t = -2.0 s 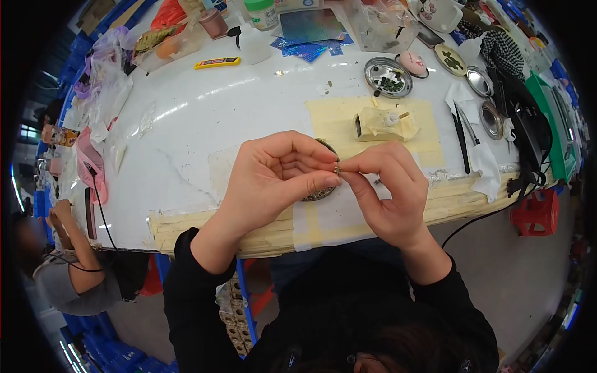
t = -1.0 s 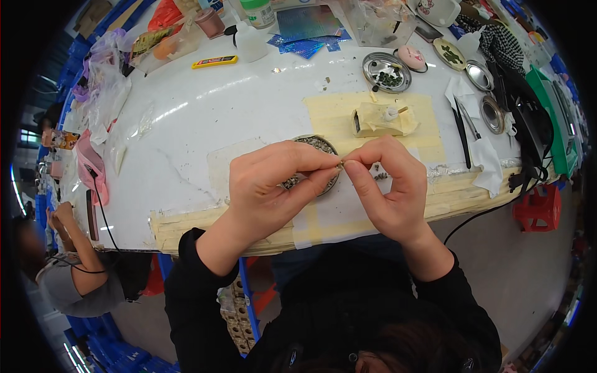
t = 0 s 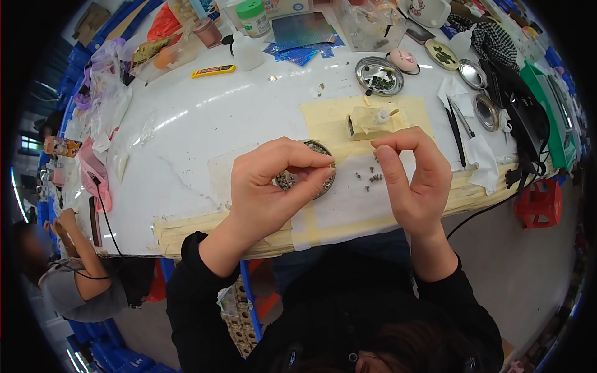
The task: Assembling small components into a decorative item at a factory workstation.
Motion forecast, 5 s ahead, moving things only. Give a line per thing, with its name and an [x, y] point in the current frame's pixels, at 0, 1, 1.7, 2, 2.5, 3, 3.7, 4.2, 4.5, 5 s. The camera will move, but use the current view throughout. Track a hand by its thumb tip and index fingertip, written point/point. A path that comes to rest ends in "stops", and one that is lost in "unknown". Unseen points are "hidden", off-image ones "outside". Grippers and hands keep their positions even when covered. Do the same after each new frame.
small metal ornament component: [332, 165] [349, 151] [351, 154] stops
thin wooden glue applicator stick: [393, 113] [402, 136] [388, 143] [387, 144] [388, 144] [388, 144] [394, 112] stops
left hand: [325, 174]/[327, 163] [341, 158]/[344, 148] [338, 163]/[340, 150] [339, 163]/[341, 150] [338, 163]/[342, 150] [339, 163]/[341, 150] [337, 161]/[345, 150] stops
right hand: [378, 151]/[380, 146] [404, 137]/[409, 129] [398, 141]/[393, 136] [397, 143]/[392, 137] unknown

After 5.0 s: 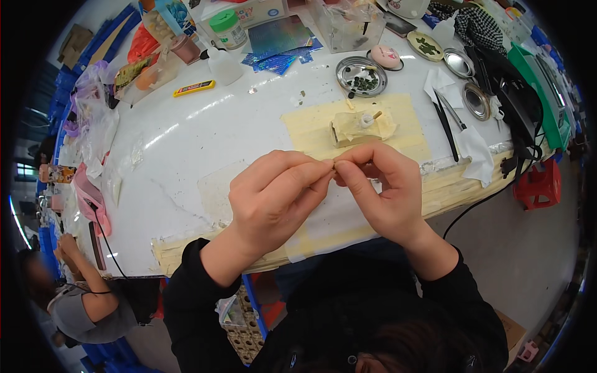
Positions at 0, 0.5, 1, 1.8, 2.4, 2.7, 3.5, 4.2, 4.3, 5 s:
small metal ornament component: [334, 168] [331, 165] [332, 165] [339, 173] [337, 171] [329, 171] [336, 175] [340, 176] [341, 179] [320, 220]
right hand: [337, 170]/[340, 165] [340, 165]/[342, 162] [335, 172]/[340, 167] [342, 173]/[343, 175] [342, 169]/[346, 169] [333, 176]/[340, 172] [341, 179]/[344, 172] [350, 169]/[337, 177] [351, 166]/[339, 178] [330, 215]/[320, 218]

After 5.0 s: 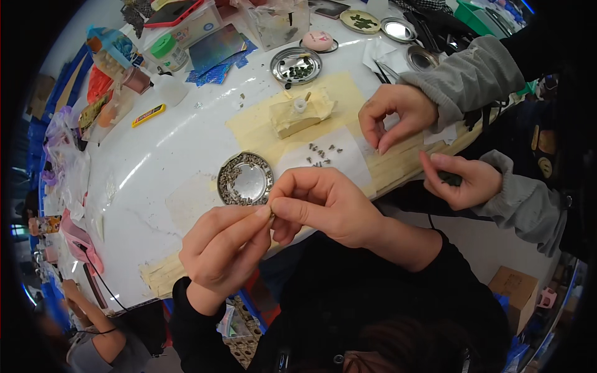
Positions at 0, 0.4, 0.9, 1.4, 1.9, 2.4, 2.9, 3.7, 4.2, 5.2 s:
small metal ornament component: [271, 211] [257, 225] [268, 232] [279, 241] [269, 217] [272, 218] [273, 222] [269, 213] stops
left hand: [264, 217]/[263, 208] [252, 230]/[253, 222] [261, 231]/[259, 225] [270, 238]/[271, 233] [263, 219]/[264, 211] [268, 224]/[264, 217] [267, 226]/[263, 219] [266, 218]/[262, 210] [265, 221]/[261, 213] [260, 221]/[259, 213]
right hand: [278, 203]/[272, 209] [268, 228]/[268, 222] [277, 231]/[270, 226] [284, 231]/[278, 234] [281, 220]/[278, 212] [278, 222]/[275, 217] [278, 220]/[271, 217] [280, 217]/[283, 212] [275, 217]/[277, 216] [279, 219]/[282, 211]

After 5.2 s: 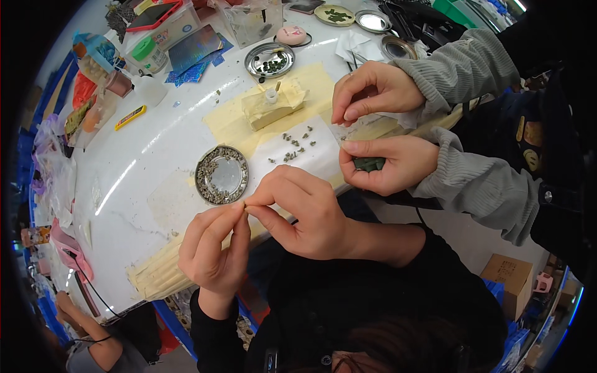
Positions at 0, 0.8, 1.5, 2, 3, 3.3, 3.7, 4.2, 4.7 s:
small metal ornament component: [244, 206] [249, 232] [261, 221] [262, 232] [256, 217] [256, 214] [247, 212] [248, 206] [277, 214]
left hand: [237, 213]/[234, 204] [245, 235]/[241, 227] [255, 225]/[252, 216] [259, 238]/[254, 229] [255, 224]/[245, 218] [256, 218]/[246, 212] [241, 221]/[240, 207] [244, 216]/[245, 204] [270, 222]/[265, 210]
right hand: [254, 209]/[256, 200] [256, 236]/[257, 231] [269, 218]/[271, 214] [267, 233]/[266, 230] [269, 226]/[258, 213] [270, 218]/[257, 210] [283, 216]/[268, 203] [285, 218]/[273, 209] [279, 210]/[274, 214]

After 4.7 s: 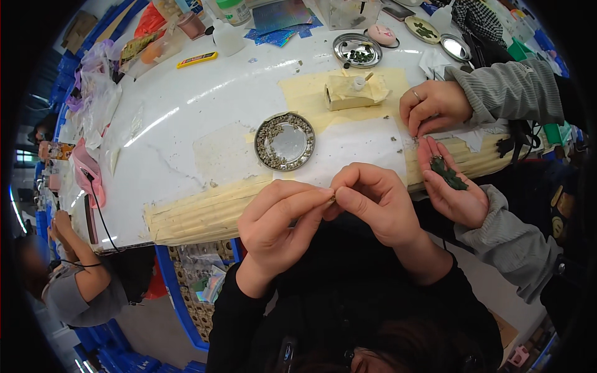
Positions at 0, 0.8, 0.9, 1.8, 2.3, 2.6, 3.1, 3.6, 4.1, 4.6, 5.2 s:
small metal ornament component: [334, 196] [314, 176] [315, 177] [323, 191] [328, 187] [328, 188] [330, 196] [322, 189] [322, 189] [321, 186] [326, 188]
left hand: [322, 202]/[326, 188] [310, 186]/[307, 175] [309, 187]/[309, 175] [317, 192]/[314, 183] [322, 192]/[320, 181] [319, 193]/[319, 183] [322, 198]/[323, 188] [315, 192]/[316, 182] [315, 193]/[316, 183] [312, 189]/[315, 179] [316, 193]/[316, 184]
right hand: [338, 193]/[330, 195] [324, 191]/[326, 176] [325, 188]/[328, 178] [332, 183]/[321, 187] [334, 186]/[339, 181] [334, 185]/[329, 185] [336, 184]/[329, 185] [328, 194]/[329, 184] [329, 192]/[326, 185] [329, 194]/[329, 186] [339, 187]/[331, 183]

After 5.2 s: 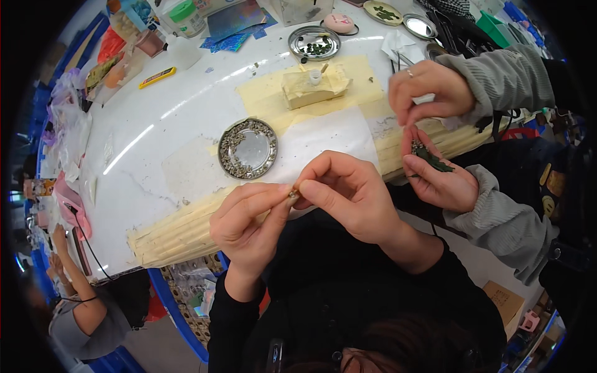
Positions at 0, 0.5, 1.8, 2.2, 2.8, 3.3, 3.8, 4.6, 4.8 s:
small metal ornament component: [294, 191] [300, 164] [357, 151] [368, 155] [459, 169] [455, 187] [460, 174] hidden hidden
left hand: [285, 198]/[283, 188] [291, 172]/[296, 161] [350, 165]/[347, 148] [358, 162]/[359, 152] [442, 167]/[460, 158] [435, 190]/[459, 182] [449, 174]/[464, 168] [403, 136]/[393, 137] [256, 154]/[254, 147]
right hand: [306, 189]/[298, 186] [341, 165]/[322, 154] [381, 165]/[369, 153] [380, 166]/[379, 151] [462, 177]/[458, 159] [460, 187]/[454, 184] [465, 173]/[455, 164] [423, 194]/[423, 183] [399, 187]/[395, 179]

